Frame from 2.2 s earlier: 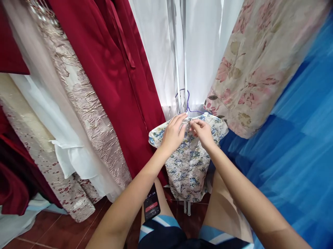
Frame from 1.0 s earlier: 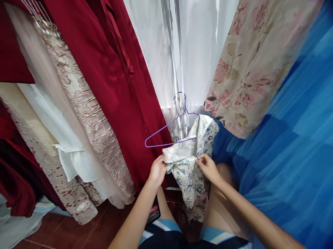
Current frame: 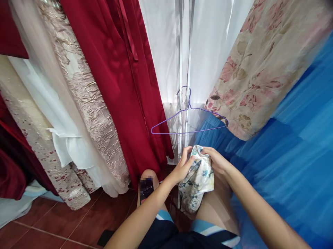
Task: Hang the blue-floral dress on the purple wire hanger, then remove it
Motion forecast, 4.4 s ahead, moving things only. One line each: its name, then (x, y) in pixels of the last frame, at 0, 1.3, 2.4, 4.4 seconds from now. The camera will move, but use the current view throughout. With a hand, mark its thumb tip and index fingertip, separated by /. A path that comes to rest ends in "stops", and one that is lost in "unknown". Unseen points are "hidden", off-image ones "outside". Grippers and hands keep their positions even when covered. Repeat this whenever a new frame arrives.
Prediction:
blue-floral white dress: (197, 177) (183, 162) (190, 190) (191, 161)
left hand: (194, 156)/(196, 151) (154, 134)/(158, 135) (152, 154)/(153, 161) (169, 123)/(171, 123)
right hand: (199, 153)/(198, 153) (197, 142)/(195, 133) (232, 198)/(212, 178) (231, 131)/(226, 122)

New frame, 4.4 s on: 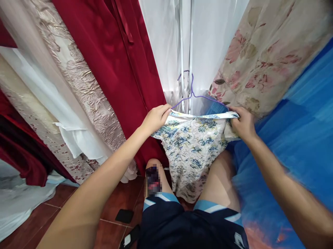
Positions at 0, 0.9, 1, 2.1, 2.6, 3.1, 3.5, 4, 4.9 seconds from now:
blue-floral white dress: (194, 148) (190, 146) (190, 146) hidden (185, 155) (190, 150) (183, 148) (182, 149) (182, 143)
purple wire hanger: (192, 96) (192, 96) (192, 96) hidden hidden (177, 99) stops
left hand: (170, 111)/(172, 111) (159, 110)/(159, 111) (159, 107)/(159, 107) unknown
right hand: (235, 117)/(230, 107) (235, 113)/(223, 114) (236, 113)/(229, 110) (224, 207)/(206, 197) (213, 157)/(217, 150) (217, 155)/(229, 150) (186, 159)/(188, 165) (191, 160)/(192, 165) (190, 107)/(190, 109)

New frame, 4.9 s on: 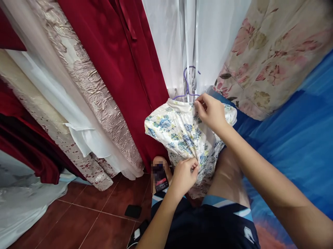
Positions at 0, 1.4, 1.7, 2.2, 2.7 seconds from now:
blue-floral white dress: (190, 140) (200, 154) (201, 168) (218, 151) (202, 138)
left hand: (197, 167)/(200, 168) (175, 134)/(175, 135) (205, 139)/(205, 139) (203, 154)/(199, 157) (165, 139)/(167, 141)
right hand: (198, 103)/(198, 105) (199, 146)/(201, 150) (200, 157)/(199, 154) (230, 122)/(231, 125) (209, 107)/(210, 105)

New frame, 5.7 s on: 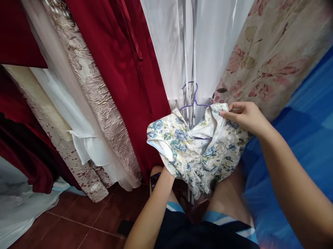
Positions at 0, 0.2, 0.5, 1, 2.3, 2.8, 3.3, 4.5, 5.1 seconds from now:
blue-floral white dress: (197, 151) (198, 149) (192, 147) (194, 152) (195, 151) (200, 145) (196, 147) (201, 179) (222, 182)
right hand: (221, 112)/(229, 115) (231, 128)/(231, 125) (195, 157)/(197, 157) (198, 167)/(199, 169) (203, 121)/(203, 122) (196, 128)/(199, 132) (202, 144)/(203, 146) (206, 145)/(203, 157) (218, 156)/(225, 153)

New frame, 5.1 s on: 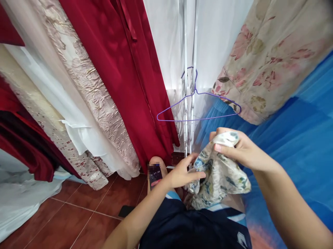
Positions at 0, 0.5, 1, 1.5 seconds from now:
blue-floral white dress: (217, 174) (199, 155) (187, 144) (190, 147)
left hand: (203, 175)/(202, 161) (167, 143)/(166, 144) (158, 117)/(159, 120) (165, 113)/(170, 110)
right hand: (216, 148)/(223, 145) (216, 118)/(223, 122) (210, 124)/(213, 126) (216, 131)/(215, 132)

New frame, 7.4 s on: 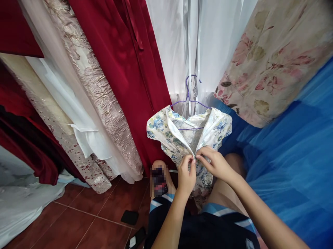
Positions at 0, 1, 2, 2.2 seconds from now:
blue-floral white dress: (189, 147) (190, 144) (192, 138) (195, 142)
left hand: (194, 161)/(196, 160) (188, 133)/(193, 127) (147, 104)/(148, 105) (148, 123)/(148, 124)
right hand: (198, 156)/(197, 159) (201, 117)/(202, 120) (201, 138)/(205, 143) (199, 143)/(202, 148)

